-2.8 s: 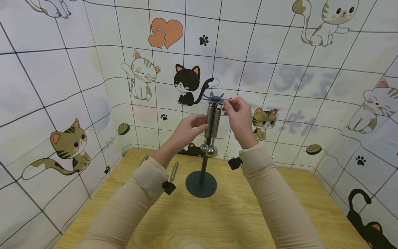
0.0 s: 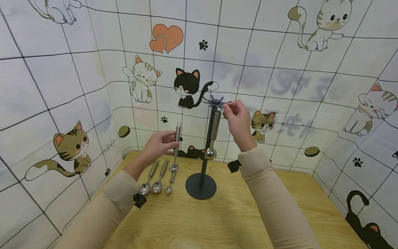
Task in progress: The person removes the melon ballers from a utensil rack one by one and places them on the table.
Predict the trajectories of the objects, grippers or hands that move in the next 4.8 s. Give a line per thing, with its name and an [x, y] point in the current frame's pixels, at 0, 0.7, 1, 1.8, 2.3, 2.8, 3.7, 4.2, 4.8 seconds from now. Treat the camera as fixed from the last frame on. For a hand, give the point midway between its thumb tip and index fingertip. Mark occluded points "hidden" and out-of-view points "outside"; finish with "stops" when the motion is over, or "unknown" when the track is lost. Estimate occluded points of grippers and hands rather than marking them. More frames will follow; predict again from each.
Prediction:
small steel melon baller: [177, 147] [165, 158] [161, 164] [150, 173] [140, 182] [131, 193] [125, 206] stops
left hand: [181, 138] [169, 148] [166, 152] [156, 164] [147, 172] [139, 182] [134, 193] [133, 197] [134, 199]

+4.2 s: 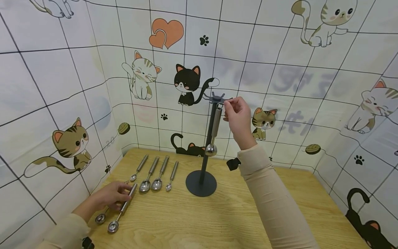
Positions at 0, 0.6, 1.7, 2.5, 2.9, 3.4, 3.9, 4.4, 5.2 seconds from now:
left hand: [134, 194] [134, 197] [133, 188] [174, 156] [201, 135] [218, 123] [223, 121] stops
right hand: [228, 103] [227, 103] [228, 103] [227, 102] [228, 102] [227, 102] [228, 102] [235, 95] [228, 97]

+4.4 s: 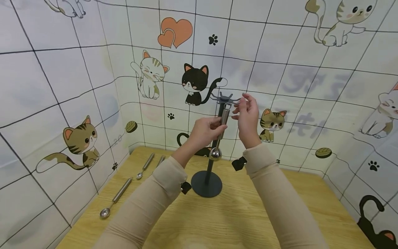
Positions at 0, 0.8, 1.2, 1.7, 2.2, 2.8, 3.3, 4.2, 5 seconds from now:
large steel melon baller: [221, 130] [222, 131] [224, 134] [222, 138] [215, 145] [199, 155] [189, 162] [169, 177] [157, 188]
left hand: [229, 123] [229, 122] [231, 123] [228, 128] [220, 134] [205, 143] [195, 151] [175, 163] [163, 172]
right hand: [244, 96] [236, 97] stops

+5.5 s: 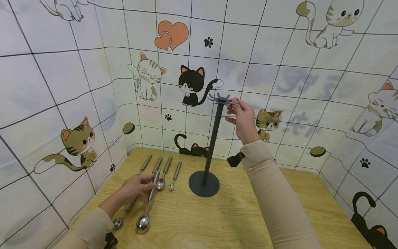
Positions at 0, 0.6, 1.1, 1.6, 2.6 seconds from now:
large steel melon baller: [150, 199] [147, 207] [143, 211] [142, 214] [142, 217]
left hand: [158, 181] [155, 191] [154, 195] [154, 197] [153, 199]

